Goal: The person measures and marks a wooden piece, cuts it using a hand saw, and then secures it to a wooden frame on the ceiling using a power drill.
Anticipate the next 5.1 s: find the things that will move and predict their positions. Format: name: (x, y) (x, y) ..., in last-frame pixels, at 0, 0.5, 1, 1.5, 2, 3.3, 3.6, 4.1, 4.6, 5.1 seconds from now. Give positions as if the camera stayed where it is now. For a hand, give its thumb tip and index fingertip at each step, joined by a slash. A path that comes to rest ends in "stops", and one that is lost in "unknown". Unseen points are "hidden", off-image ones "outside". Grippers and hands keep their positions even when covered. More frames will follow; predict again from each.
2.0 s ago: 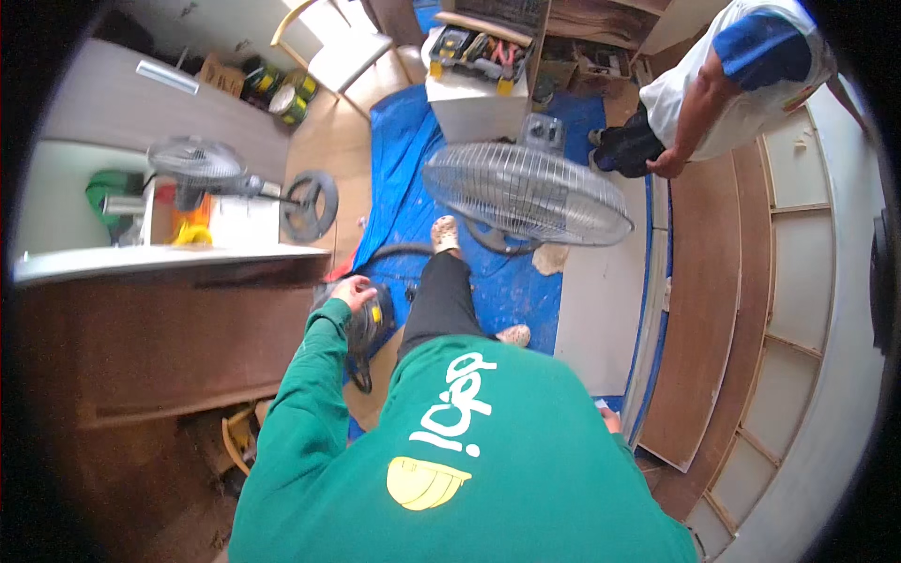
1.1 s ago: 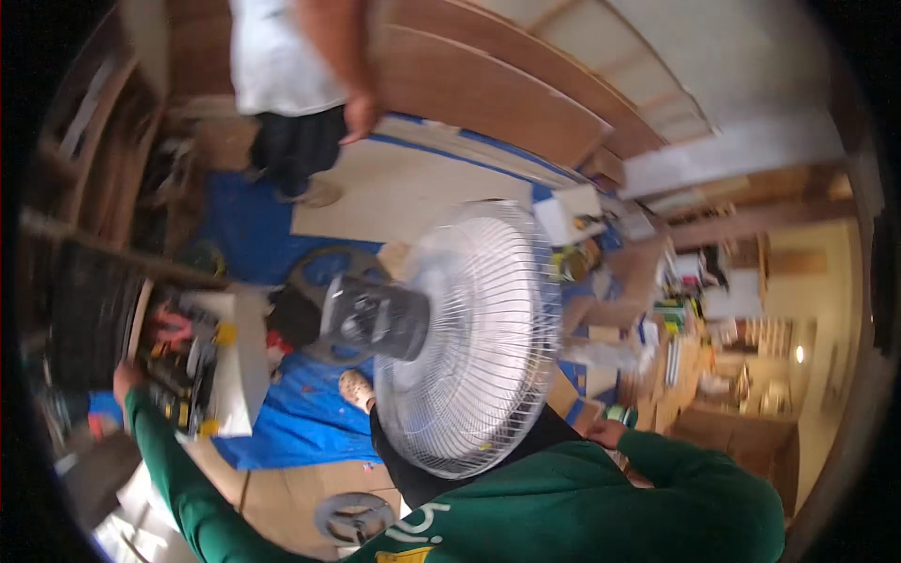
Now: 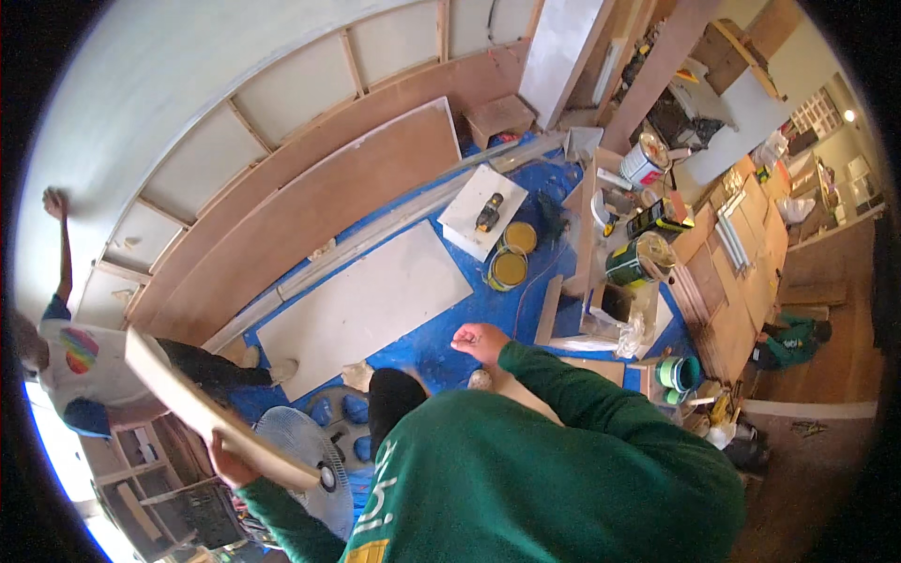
short wooden plank: (214, 419) (251, 166) (328, 156) (390, 71) (433, 83) (486, 49) (482, 61) (467, 71) (460, 74) (459, 78)
left hand: (202, 438)/(218, 415) (227, 169)/(259, 163) (334, 174)/(321, 162) (383, 80)/(384, 71) (402, 30)/(411, 17) (385, 40)/(393, 33) (387, 40)/(393, 34) (386, 39)/(391, 34) stops
right hand: (452, 346)/(457, 344) (529, 370)/(535, 377) (467, 242)/(474, 252) (373, 96)/(396, 92) (411, 94)/(431, 98) (490, 53)/(481, 53) (488, 64)/(477, 69) (459, 74)/(461, 84) (450, 76)/(453, 84) (448, 80)/(456, 91)

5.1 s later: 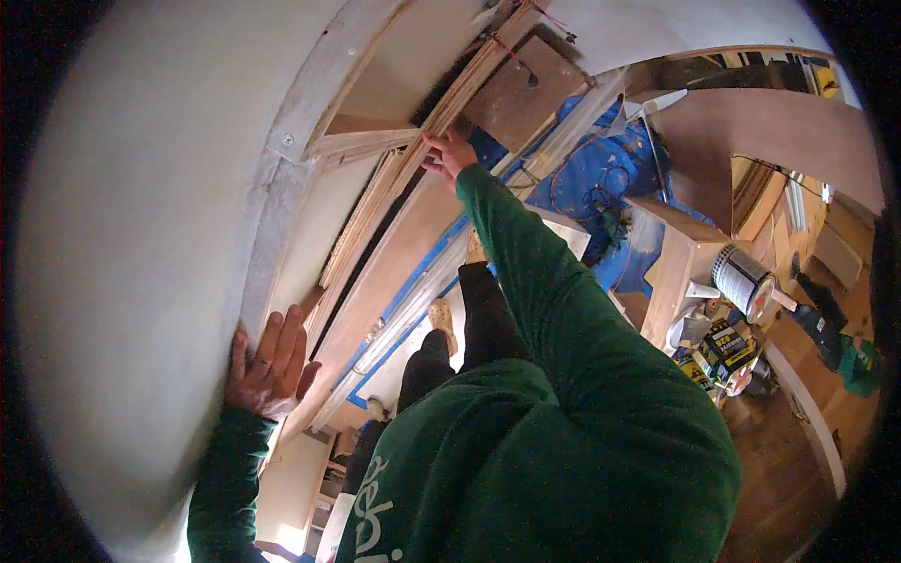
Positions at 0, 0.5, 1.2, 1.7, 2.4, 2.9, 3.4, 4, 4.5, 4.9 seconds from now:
short wooden plank: (443, 117) (446, 117) (445, 114) (444, 114) (444, 117) (442, 116) (445, 115) (550, 395) (596, 477) (601, 441)
left hand: (311, 362)/(293, 331) (312, 362)/(295, 332) (310, 364)/(294, 333) (311, 363)/(294, 333) (311, 363)/(293, 331) (311, 362)/(294, 330) (313, 364)/(293, 332) (455, 402)/(455, 370) (574, 496)/(584, 471) (589, 457)/(586, 439)
right hand: (425, 139)/(443, 125) (429, 137)/(444, 119) (442, 128)/(431, 124) (443, 133)/(432, 126) (439, 129)/(432, 129) (445, 123)/(433, 126) (437, 119)/(439, 121) (540, 420)/(532, 390) (570, 493)/(578, 472) (603, 477)/(607, 459)

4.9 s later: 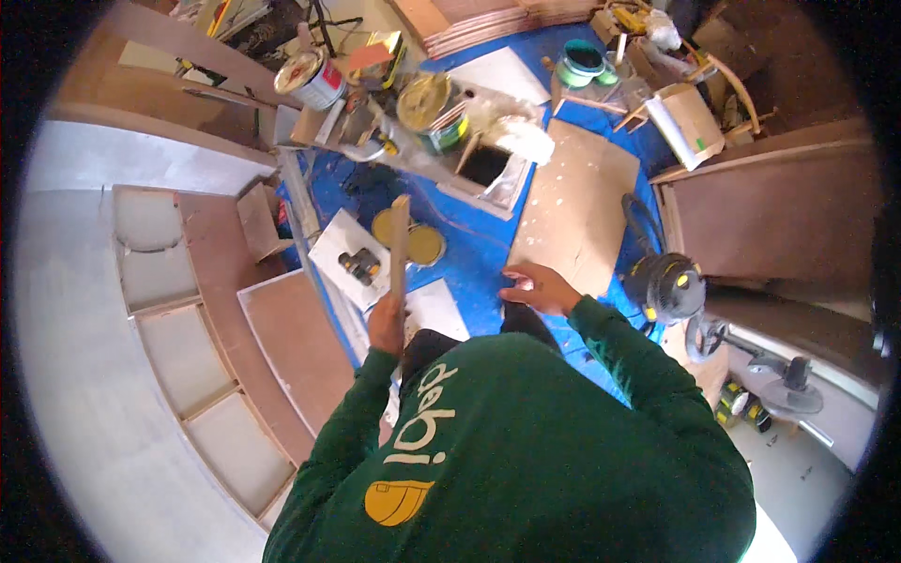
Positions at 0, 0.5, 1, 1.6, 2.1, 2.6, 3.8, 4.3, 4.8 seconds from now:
short wooden plank: (398, 274) (465, 200) (470, 160) (478, 141) (515, 123) (531, 177) (515, 156) (491, 134) (483, 157)
yellow pencil: hidden hidden hidden hidden (523, 82) (534, 155) hidden hidden (460, 80)
crumpled cream rag: (520, 137) (520, 137) (520, 137) (520, 137) (520, 137) (520, 137) (519, 142) (502, 115) (438, 94)
left hand: (399, 300)/(400, 292) (439, 251)/(448, 257) (467, 230)/(465, 231) (466, 198)/(488, 179) (493, 171)/(499, 148) (497, 215)/(505, 188) (530, 225)/(521, 227) (509, 192)/(497, 200) (504, 191)/(475, 193)
right hand: (504, 293)/(505, 270) (535, 193)/(537, 178) (524, 133)/(524, 123) outside (516, 105)/(509, 100) (569, 152)/(524, 151) (531, 138)/(533, 127) (496, 94)/(493, 92) (468, 87)/(463, 82)

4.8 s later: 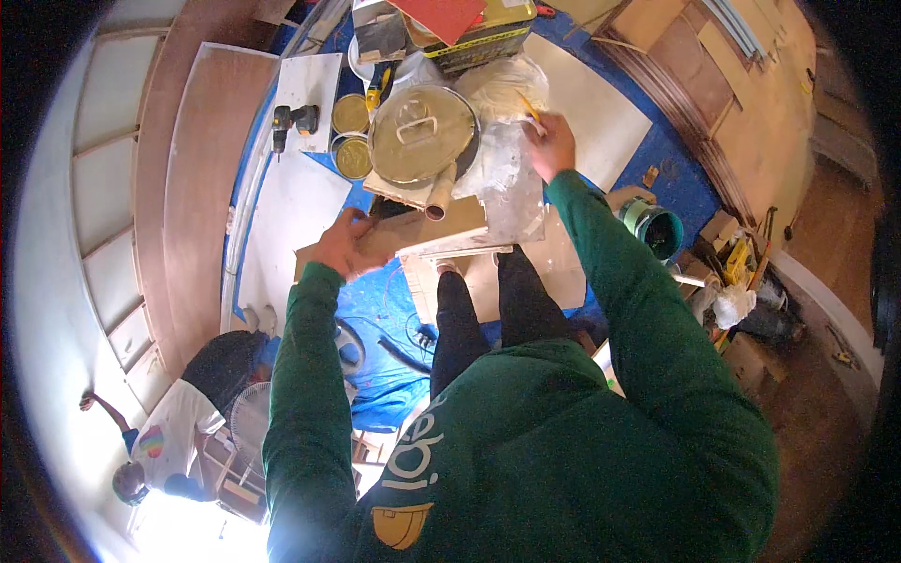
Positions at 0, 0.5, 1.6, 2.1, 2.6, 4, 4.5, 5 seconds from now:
short wooden plank: (394, 235) (528, 237) (517, 203) stops
yellow pencil: (532, 111) (601, 208) outside hidden hidden hidden hidden hidden
left hand: (385, 266)/(376, 227) (526, 233)/(514, 238) (424, 376)/(412, 369) (429, 436)/(430, 434) (442, 436)/(450, 432) (322, 524)/(321, 525) (251, 521)/(250, 527) (240, 510)/(235, 508)
right hand: (525, 127)/(532, 117) (593, 213)/(593, 214) outside unknown

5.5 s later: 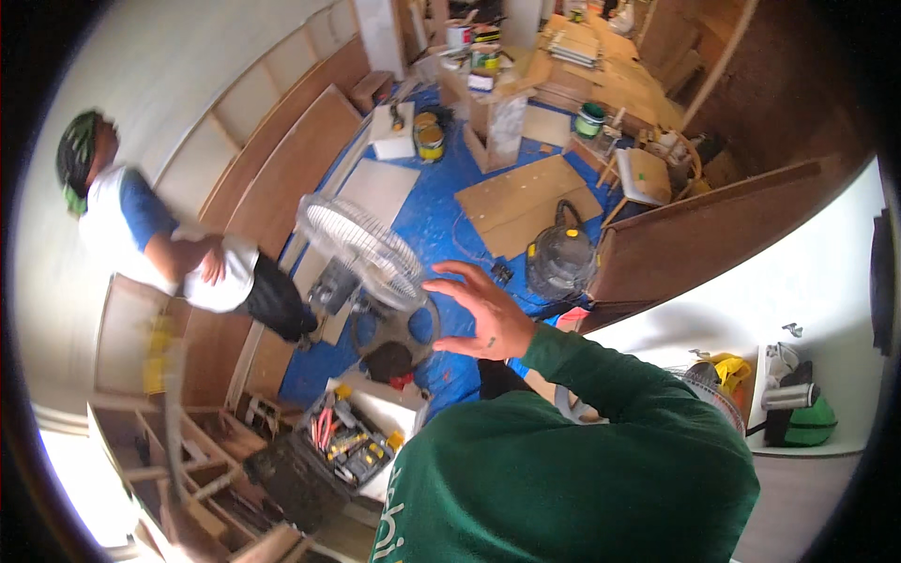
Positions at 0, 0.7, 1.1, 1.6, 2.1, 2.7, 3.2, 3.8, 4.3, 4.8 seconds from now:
hand saw with yellow handle: (166, 394) (553, 144) (532, 82) (503, 50) (589, 67) (574, 65) (576, 79) (553, 69) (551, 65) (552, 74)
long white saw blade guard: (177, 422) (505, 102) (508, 61) (425, 35) (503, 64) (483, 38) (456, 59) (462, 73) (439, 92) (455, 69)
left hand: (175, 504)/(166, 480) (486, 74)/(486, 59) (493, 52)/(503, 62) (413, 16)/(416, 24) (498, 70)/(493, 73) (473, 52)/(472, 48) (443, 72)/(442, 69) (455, 88)/(456, 86) (445, 99)/(442, 98) (489, 84)/(485, 85)
right hand: (442, 345)/(430, 288) (583, 194)/(580, 190) (561, 115)/(559, 113) (543, 73)/(543, 78) (604, 93)/(613, 99) (584, 83)/(585, 82) (593, 95)/(594, 96) (575, 83)/(578, 87) (556, 83)/(556, 84) (545, 91)/(552, 91)

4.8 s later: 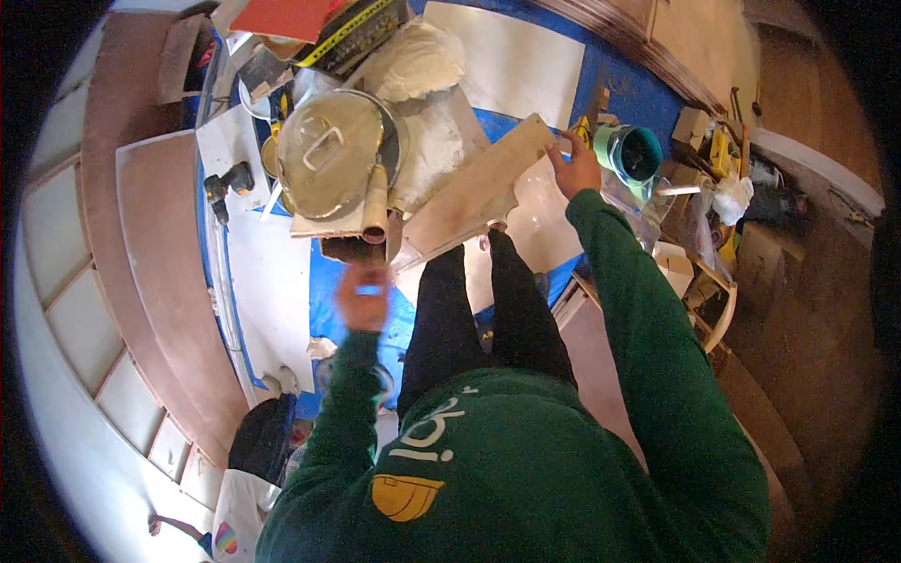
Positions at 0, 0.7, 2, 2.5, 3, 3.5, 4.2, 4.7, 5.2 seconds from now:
short wooden plank: (477, 186) (494, 177) stops
hand saw with yellow handle: (587, 113) (625, 200) (553, 243) (543, 217) (539, 203) (536, 197) (565, 242) (562, 239) (543, 212)
left hand: (383, 263)/(373, 261) (495, 196)/(485, 156) (496, 155)/(470, 155) (490, 153)/(471, 155) (482, 149)/(471, 152) stops
right hand: (550, 147)/(567, 134) (641, 293)/(648, 261) (589, 325)/(592, 295) (575, 292)/(579, 266) (576, 279)/(580, 254) (577, 275)/(580, 249) (602, 316)/(604, 289) (599, 310)/(602, 285) (581, 282)/(584, 257)

